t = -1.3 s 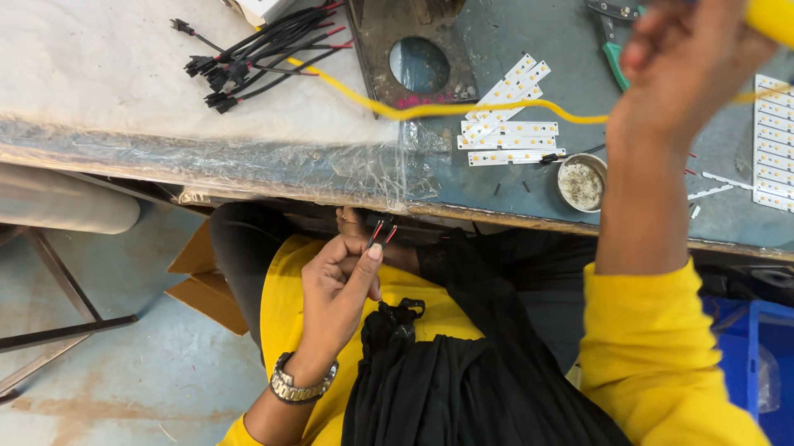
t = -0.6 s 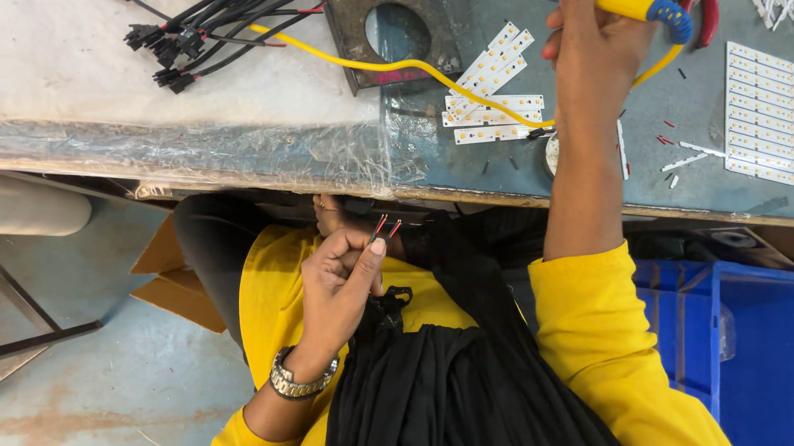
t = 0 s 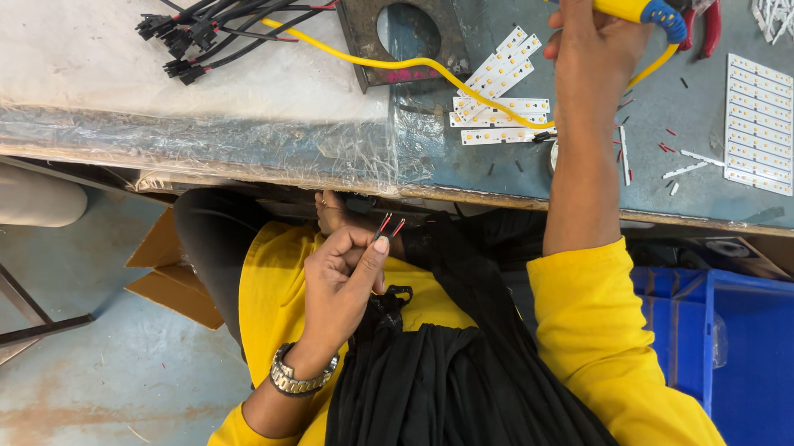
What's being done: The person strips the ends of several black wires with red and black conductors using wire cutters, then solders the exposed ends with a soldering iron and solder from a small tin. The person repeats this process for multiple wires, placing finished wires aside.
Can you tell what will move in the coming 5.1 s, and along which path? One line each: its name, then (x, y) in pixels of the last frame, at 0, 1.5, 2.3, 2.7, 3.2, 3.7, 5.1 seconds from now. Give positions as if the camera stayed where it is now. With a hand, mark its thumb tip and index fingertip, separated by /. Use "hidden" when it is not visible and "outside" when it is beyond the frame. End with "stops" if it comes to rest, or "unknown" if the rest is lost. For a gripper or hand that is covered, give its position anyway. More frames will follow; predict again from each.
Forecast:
yellow and blue soldering iron: (613, 6) (632, 199) (527, 266) (516, 260) (513, 260) stops
pair of black connector wires: (382, 238) (363, 212) (413, 250) (428, 248) (421, 241) stops
left hand: (382, 245)/(383, 252) (364, 227)/(360, 222) (414, 259)/(410, 259) (432, 257)/(426, 260) (423, 246)/(421, 253) stops
right hand: outside (684, 199)/(637, 188) (546, 260)/(531, 259) (533, 252)/(519, 251) (530, 252)/(514, 250) stops

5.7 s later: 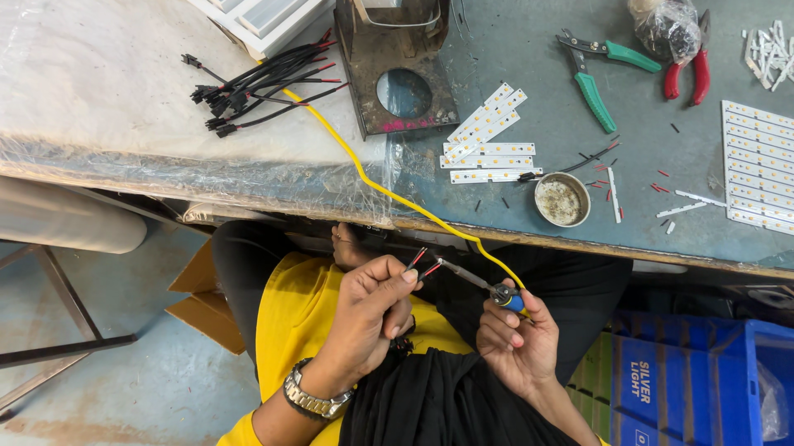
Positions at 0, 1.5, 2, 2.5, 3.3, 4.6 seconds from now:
pair of black connector wires: (411, 273) (422, 282) (424, 283) (423, 282) (426, 283) (388, 293)
left hand: (410, 273)/(409, 291) (419, 281)/(415, 299) (422, 283)/(416, 299) (421, 284)/(415, 299) (425, 283)/(419, 298) (375, 295)/(376, 301)

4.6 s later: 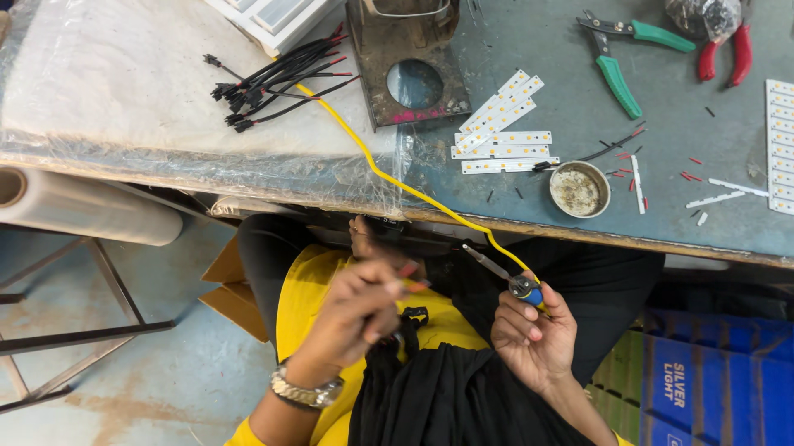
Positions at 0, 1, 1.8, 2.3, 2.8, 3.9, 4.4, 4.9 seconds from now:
yellow and blue soldering iron: (526, 290) (500, 276) (484, 277) (458, 278) (446, 280) stops
pair of black connector wires: (399, 282) hidden (604, 45) stops
single black connector wire: (595, 155) (595, 155) (585, 169) (578, 180) hidden (566, 174) (555, 172) (571, 172)
left hand: (388, 285)/(388, 290) (615, 117)/(596, 107) (615, 77)/(595, 78) (540, 191)/(533, 188) (522, 191)/(533, 185) (520, 179)/(531, 172) (519, 169)/(526, 165) (540, 175)/(539, 170)
right hand: (544, 284)/(528, 278) (518, 253)/(489, 238) (502, 262)/(475, 248) (476, 269)/(452, 259) (465, 275)/(443, 268) stops

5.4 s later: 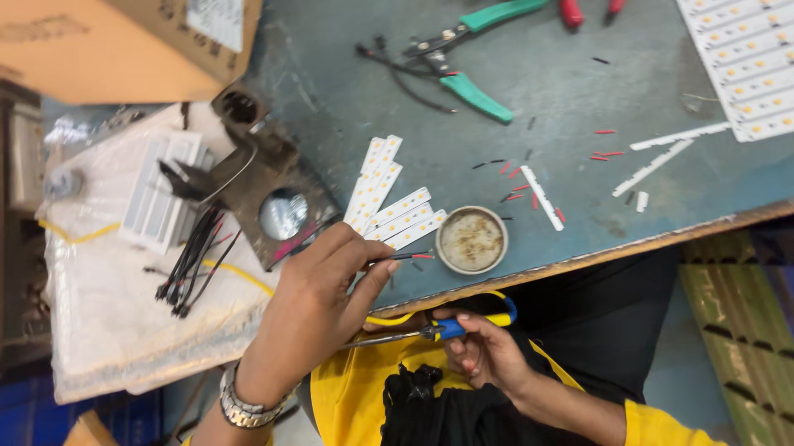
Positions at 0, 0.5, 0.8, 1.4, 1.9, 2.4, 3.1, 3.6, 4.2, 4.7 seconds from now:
yellow and blue soldering iron: (445, 328) (460, 325) (468, 326) (501, 333) (509, 308) stops
single black connector wire: (392, 258) (339, 291) (256, 265) (235, 334) (377, 331) (377, 329) (376, 329) (375, 330) (374, 331) (365, 335)
left hand: (390, 268)/(386, 256) (338, 298)/(335, 286) (254, 264)/(246, 270) (233, 351)/(235, 343) (377, 342)/(380, 337) (378, 338)/(381, 333) (379, 337)/(378, 336) (375, 337)/(376, 334) (375, 338)/(377, 335) (366, 343)/(366, 338)
right hand: (462, 316)/(435, 314) (478, 309)/(448, 308) (487, 309)/(457, 306) (534, 315)/(494, 316) (529, 293)/(500, 295) (527, 292)/(500, 294) (527, 291)/(497, 293) stops

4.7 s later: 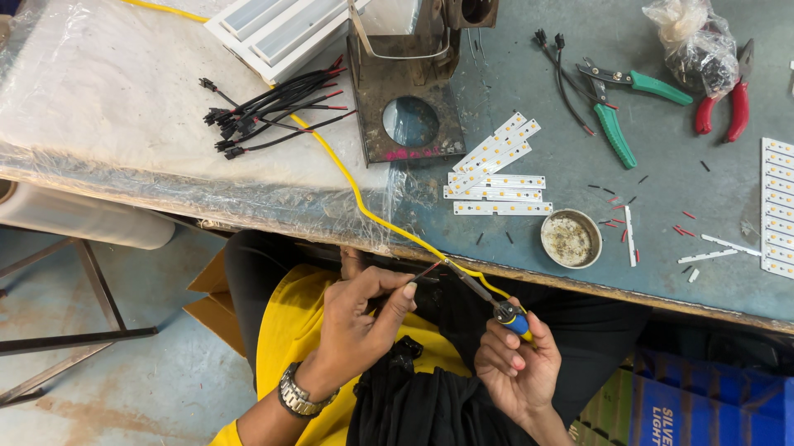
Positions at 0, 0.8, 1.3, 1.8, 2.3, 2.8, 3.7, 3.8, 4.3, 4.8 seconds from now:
yellow and blue soldering iron: (512, 318) (520, 319) (519, 320) (518, 319) (518, 320) (523, 323) (518, 331) (521, 331) (525, 322) (574, 326)
single black connector wire: (411, 281) (417, 287) (421, 280) (421, 278) (420, 279) (412, 280) (493, 183) (504, 170) (561, 101) (561, 101)
left hand: (409, 288)/(408, 284) (414, 291)/(415, 296) (416, 286)/(421, 290) (415, 283)/(420, 288) (414, 284)/(418, 291) (406, 286)/(412, 292) (673, 109)/(704, 77) (611, 134)/(633, 104) (294, 148)/(248, 94) (311, 161)/(270, 96)
right hand: (531, 312)/(512, 302) (535, 314)/(518, 304) (534, 314)/(517, 304) (535, 313)/(515, 303) (534, 314)/(515, 304) (538, 315)/(520, 305) (529, 331)/(503, 314) (534, 333)/(507, 315) (550, 328)/(523, 308) (630, 354)/(596, 329)

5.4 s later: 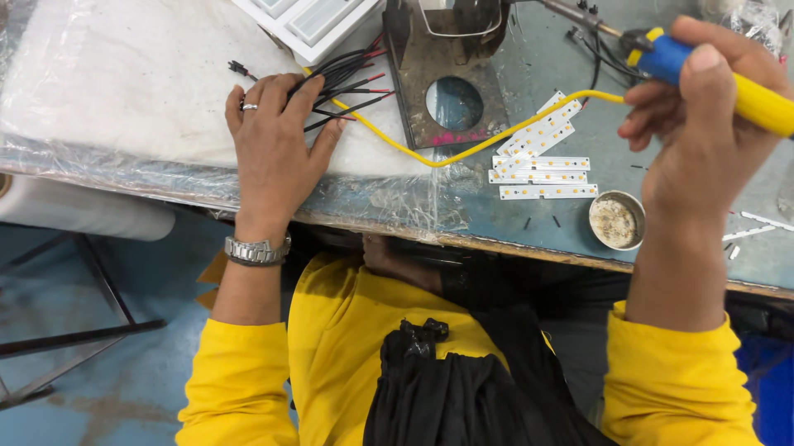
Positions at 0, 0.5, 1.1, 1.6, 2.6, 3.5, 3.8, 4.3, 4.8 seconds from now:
yellow and blue soldering iron: (660, 56) (588, 31) (645, 51) stops
bundle of black connector wires: (330, 79) (326, 99) (313, 99) (287, 138) (384, 174) (464, 297) (478, 302) (471, 295) (203, 252)
green-handled wire stripper: (684, 90) (684, 90) (684, 90) (684, 90) (684, 90) (639, 299) (624, 367) (577, 369) (576, 334)
left hand: (342, 123)/(317, 78) (339, 122)/(310, 69) (294, 113)/(274, 112) (284, 108)/(298, 116) (360, 186)/(373, 190) (478, 309)/(477, 306) (494, 305)/(489, 301) (492, 294)/(490, 288) (217, 199)/(210, 204)
right hand: (704, 67)/(677, 52) (598, 35)/(596, 19) (535, 188)/(515, 148) (520, 224)/(501, 187) (621, 141)/(671, 22) (755, 222)/(761, 198) (580, 384)/(577, 323) (539, 390)/(520, 325) (538, 366)/(525, 297)

